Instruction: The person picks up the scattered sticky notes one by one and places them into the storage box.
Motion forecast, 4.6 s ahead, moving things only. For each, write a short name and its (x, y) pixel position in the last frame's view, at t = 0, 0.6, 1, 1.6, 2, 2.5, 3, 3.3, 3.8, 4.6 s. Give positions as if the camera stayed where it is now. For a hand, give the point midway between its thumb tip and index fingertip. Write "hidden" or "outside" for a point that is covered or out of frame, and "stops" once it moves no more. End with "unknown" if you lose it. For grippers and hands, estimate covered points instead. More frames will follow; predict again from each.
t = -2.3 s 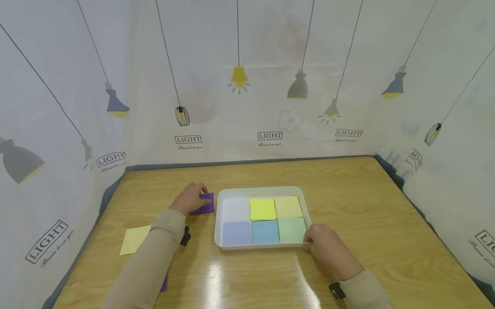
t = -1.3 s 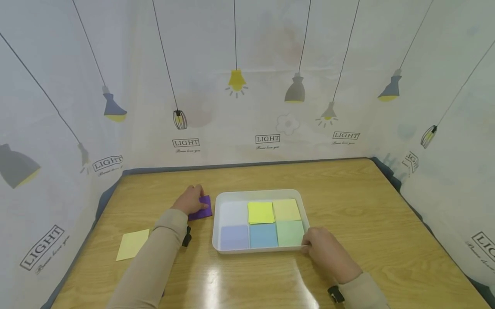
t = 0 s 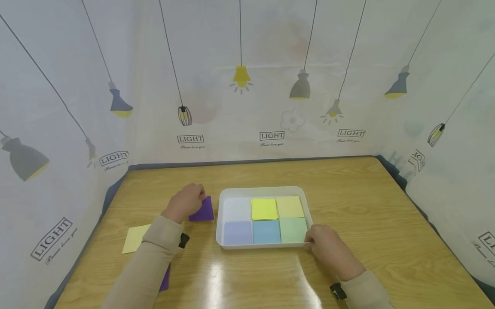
purple sticky note pad: (200, 209) (206, 206) (220, 202) (231, 202) (235, 203) (238, 206) (238, 208) stops
left hand: (207, 194) (214, 191) (228, 188) (239, 189) (241, 189) (243, 192) (243, 193) (244, 193) (244, 196) (247, 196)

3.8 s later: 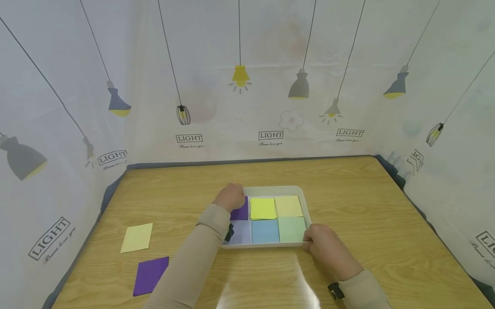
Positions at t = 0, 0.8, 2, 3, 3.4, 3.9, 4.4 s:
purple sticky note pad: (151, 276) (151, 276) (151, 276) (151, 276) (151, 276) (151, 276) (141, 278)
left hand: (243, 195) (246, 196) (230, 205) (203, 227) (194, 233) (174, 252) (168, 257)

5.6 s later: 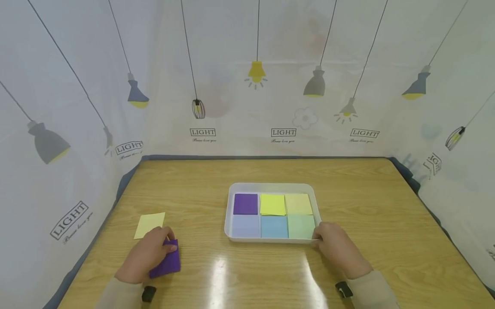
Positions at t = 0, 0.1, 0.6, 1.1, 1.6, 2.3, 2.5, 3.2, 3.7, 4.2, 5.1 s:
purple sticky note pad: (165, 259) (166, 257) (182, 243) (198, 230) (211, 220) (238, 205) (241, 204) (245, 202) (247, 202) stops
left hand: (179, 240) (180, 237) (189, 228) (203, 216) (217, 207) (244, 193) (247, 192) (252, 190) stops

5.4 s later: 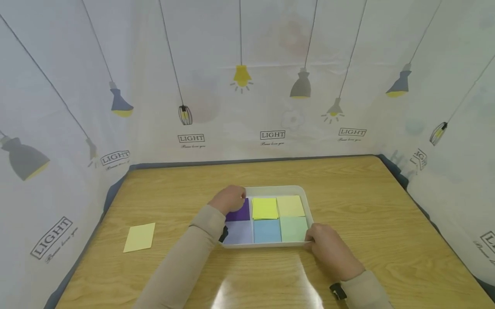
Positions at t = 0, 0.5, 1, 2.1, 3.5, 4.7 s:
left hand: (245, 197) (241, 198) (234, 203) (201, 214) (160, 223) (157, 224)

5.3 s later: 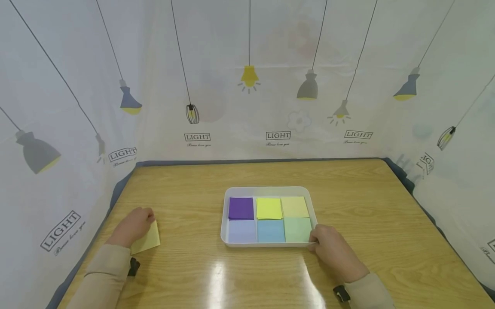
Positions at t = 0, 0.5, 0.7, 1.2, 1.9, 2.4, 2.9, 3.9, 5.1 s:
pale yellow sticky note pad: (146, 238) (154, 237) (158, 236) (176, 231) (196, 227) (211, 223) (224, 217) (252, 209) (283, 205)
left hand: (159, 216) (168, 215) (173, 215) (190, 211) (209, 207) (220, 203) (234, 198) (261, 192) (291, 189)

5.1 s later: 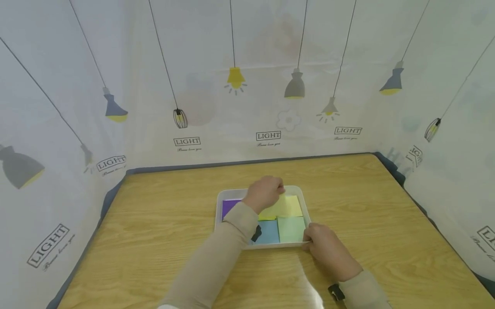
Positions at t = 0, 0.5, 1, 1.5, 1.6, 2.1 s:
pale yellow sticky note pad: (274, 206) (285, 205) (290, 206) (290, 206) (290, 206) hidden
left hand: (282, 189) (292, 189) (296, 189) (293, 191) (293, 192) unknown

